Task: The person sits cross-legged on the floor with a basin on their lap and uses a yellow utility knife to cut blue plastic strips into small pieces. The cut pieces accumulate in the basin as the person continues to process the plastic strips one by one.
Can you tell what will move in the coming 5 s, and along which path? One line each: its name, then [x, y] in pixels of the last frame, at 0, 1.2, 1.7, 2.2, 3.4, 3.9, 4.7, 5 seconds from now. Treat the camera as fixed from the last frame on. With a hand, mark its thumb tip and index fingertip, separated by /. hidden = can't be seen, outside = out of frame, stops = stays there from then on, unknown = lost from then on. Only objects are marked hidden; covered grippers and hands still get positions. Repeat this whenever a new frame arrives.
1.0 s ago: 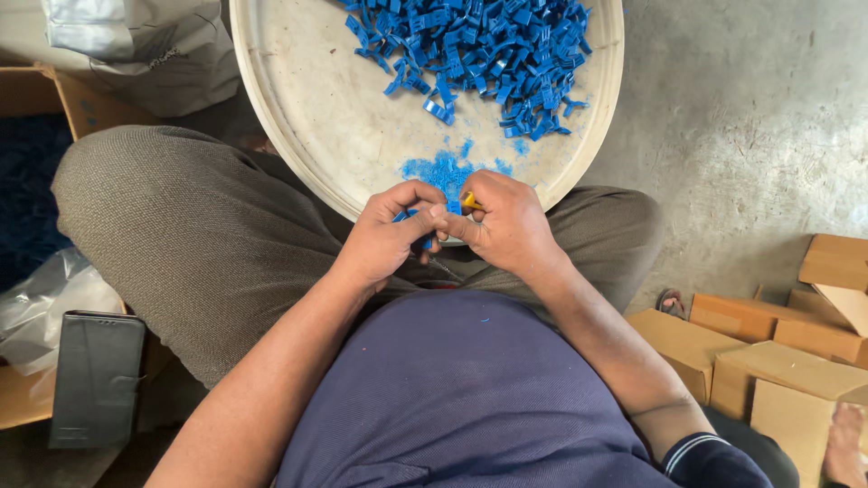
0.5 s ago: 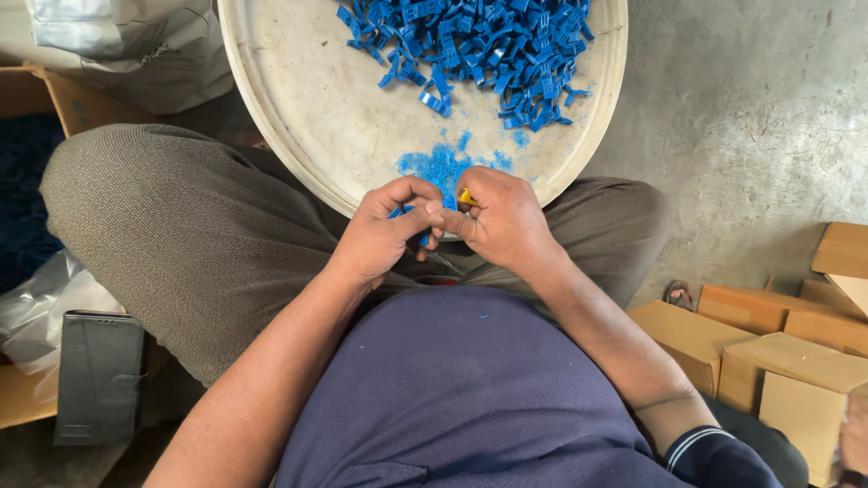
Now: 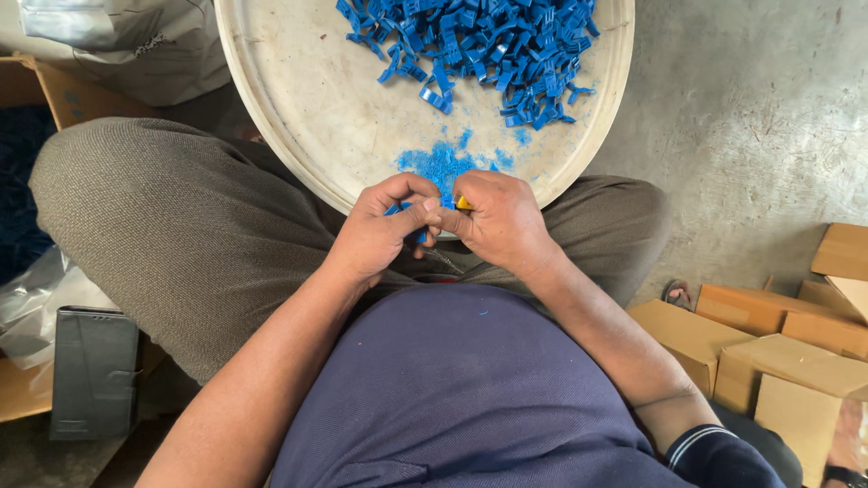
yellow utility knife: [465, 203] [464, 203] [466, 206] [469, 202] [471, 212] [490, 184] [460, 204] [463, 215]
handful of blue plastic clips: [407, 221] [397, 204] [402, 212] [405, 211] [404, 211] [406, 215] [399, 211] [399, 208]
blue plastic clip: [446, 201] [439, 196] [448, 210] [451, 209] [450, 204] [441, 196] [433, 195] [429, 191]
left hand: [436, 202]/[437, 208] [430, 199]/[439, 197] [434, 210]/[440, 212] [438, 210]/[448, 211] [438, 204]/[448, 201] [430, 191]/[442, 185] [435, 199]/[436, 188] [434, 196]/[434, 183]
right hand: [426, 216]/[470, 212] [432, 225]/[458, 203] [436, 228]/[472, 207] [432, 224]/[474, 210] [428, 217]/[479, 214] [454, 190]/[458, 181] [425, 224]/[466, 211] [425, 225]/[466, 215]

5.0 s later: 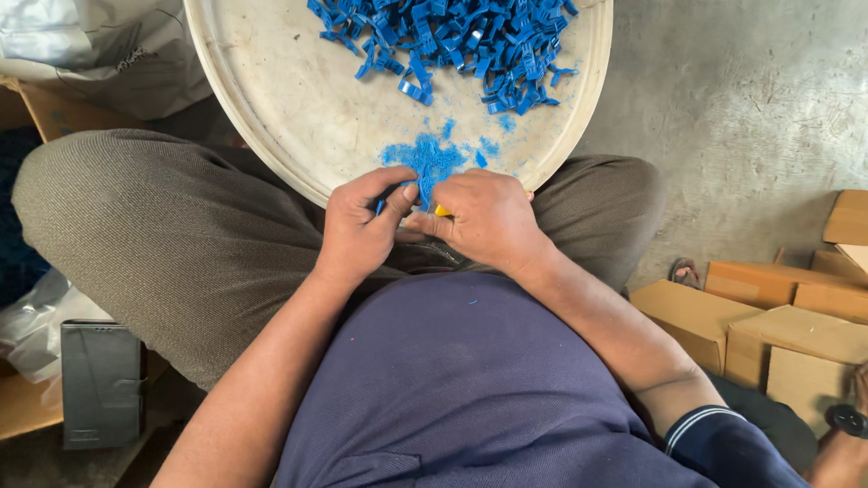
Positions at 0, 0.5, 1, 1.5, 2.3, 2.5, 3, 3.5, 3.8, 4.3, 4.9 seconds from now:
yellow utility knife: [445, 210] [486, 182] [489, 185] [491, 183] [429, 189] [438, 113] [466, 172] [469, 184] [448, 204] stops
handful of blue plastic clips: [380, 207] [383, 209] [385, 211] [379, 208] [358, 188] [345, 194] [373, 193] [390, 207] [383, 216] stops
blue plastic clip: [415, 92] [415, 92] [415, 92] [415, 92] [415, 92] [413, 96] [416, 174] [441, 191] [432, 211] stops
left hand: [415, 192]/[414, 178] [417, 193]/[414, 179] [418, 193]/[415, 181] [414, 190]/[413, 178] [326, 157]/[350, 142] [365, 168]/[358, 166] [402, 172]/[412, 163] [427, 198]/[432, 194] [420, 211]/[427, 219] stops
right hand: [405, 222]/[450, 209] [420, 219]/[445, 183] [422, 219]/[450, 198] [420, 216]/[444, 187] [421, 191]/[407, 165] [422, 125]/[415, 98] [430, 184]/[431, 169] [433, 224]/[452, 178] [417, 240]/[456, 203] [421, 242]/[455, 209] [424, 243]/[454, 211]

